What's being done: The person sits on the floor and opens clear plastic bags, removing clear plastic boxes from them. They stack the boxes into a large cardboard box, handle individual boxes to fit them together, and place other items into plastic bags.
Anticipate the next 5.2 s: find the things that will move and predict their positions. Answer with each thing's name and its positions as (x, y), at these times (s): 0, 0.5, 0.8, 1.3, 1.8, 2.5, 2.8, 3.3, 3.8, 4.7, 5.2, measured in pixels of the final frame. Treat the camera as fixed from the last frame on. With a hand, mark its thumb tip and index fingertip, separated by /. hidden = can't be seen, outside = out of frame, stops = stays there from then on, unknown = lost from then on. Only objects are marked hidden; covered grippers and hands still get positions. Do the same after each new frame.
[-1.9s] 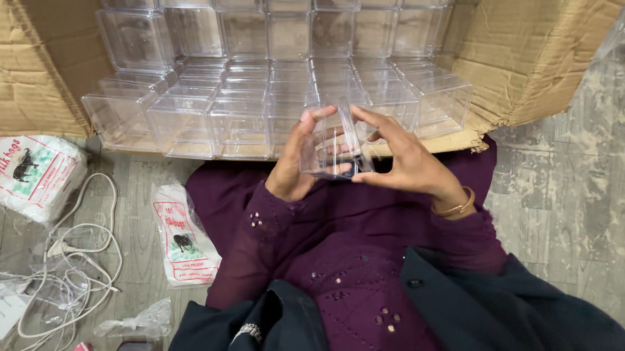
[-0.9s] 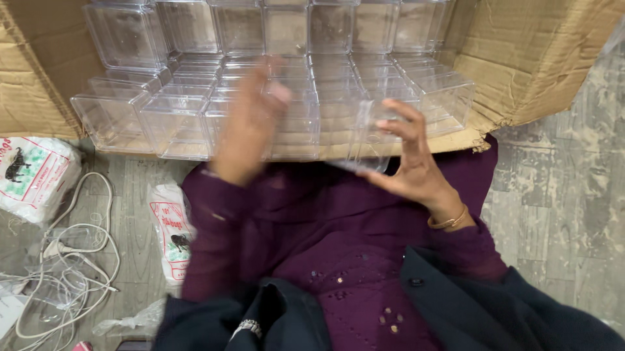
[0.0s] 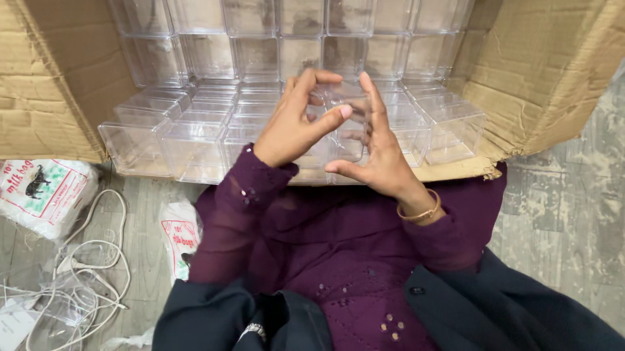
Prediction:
clear plastic box: (337, 115) (351, 123) (352, 124) (346, 123) (347, 121) (352, 139) (352, 142) (364, 152) (406, 152) (360, 120) (360, 120)
clear plastic box: hidden hidden hidden hidden hidden hidden hidden hidden (238, 18) (483, 127) (458, 132)
left hand: (345, 117)/(334, 81) (361, 131)/(335, 81) (355, 143)/(322, 79) (339, 122)/(314, 78) (294, 108)/(312, 85) (324, 115)/(347, 102) (329, 117)/(350, 103) (344, 119)/(357, 100) (240, 2)/(239, 22) (429, 138)/(431, 97) (239, 137)/(234, 120)
right hand: (327, 170)/(368, 79) (335, 164)/(383, 83) (344, 166)/(382, 88) (356, 154)/(410, 76) (368, 139)/(371, 94) (357, 189)/(384, 89) (353, 195)/(375, 95) (366, 193)/(404, 104) (400, 171)/(446, 137) (476, 145)/(512, 113) (458, 144)/(491, 115)

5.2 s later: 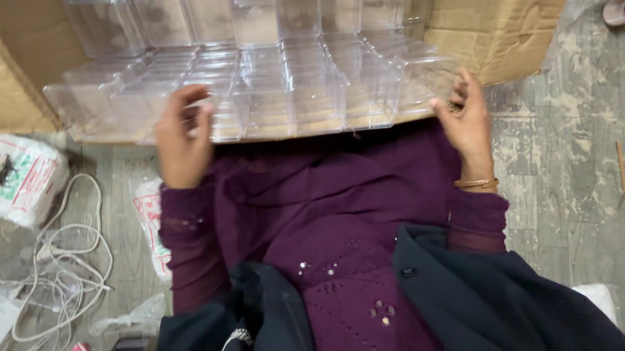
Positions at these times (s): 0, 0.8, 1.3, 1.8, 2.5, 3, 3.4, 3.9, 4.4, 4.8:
clear plastic box: (428, 88) (370, 99) stops
thin printed milk bags packet: (151, 226) (175, 211) (213, 188) (268, 187) (265, 196) (264, 196) (254, 204) (249, 204) (222, 232) (222, 232)
white plastic bag: hidden hidden hidden hidden hidden hidden (293, 143) (306, 136) (355, 168) (337, 160)
left hand: (206, 110)/(200, 93) (169, 206)/(145, 218) (169, 201)/(176, 181) (239, 173)/(249, 163) (243, 181)/(252, 161) (244, 186)/(250, 161) (229, 205)/(239, 176) (210, 198)/(214, 175) (319, 190)/(321, 119) (320, 156)/(327, 144)
right hand: (433, 104)/(463, 71) (424, 127)/(435, 104) (372, 137)/(369, 123) (319, 133)/(306, 119) (294, 149)/(292, 135) (294, 150)/(299, 141) (306, 145)/(311, 138) (323, 128)/(322, 119) (368, 168)/(367, 153) (372, 127)/(365, 126)

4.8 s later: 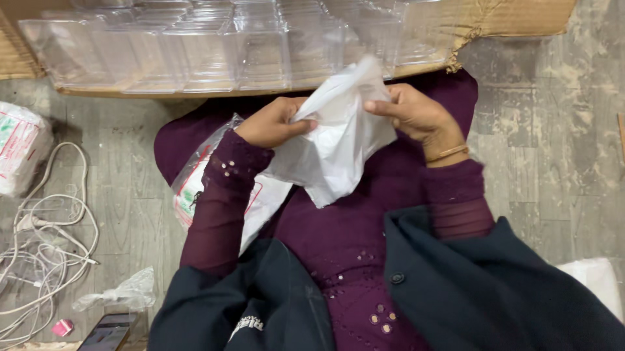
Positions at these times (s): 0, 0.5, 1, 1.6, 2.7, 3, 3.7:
white plastic bag: (334, 135) (325, 126) (342, 130) (358, 120) (368, 134) (349, 140) (367, 152)
translucent plastic bag: hidden hidden hidden hidden (426, 99) (421, 126) (480, 159)
left hand: (316, 128)/(324, 118) (319, 97)/(326, 91) (351, 81)/(352, 76) (365, 53)/(371, 58) (398, 53)/(407, 39) (394, 70)/(398, 56) (389, 97)/(395, 97)
right hand: (370, 99)/(362, 100) (358, 101)/(351, 101) (365, 100)/(359, 99) (402, 75)/(398, 73) (465, 71)/(463, 60) (441, 80)/(432, 77) (542, 140)/(531, 137)

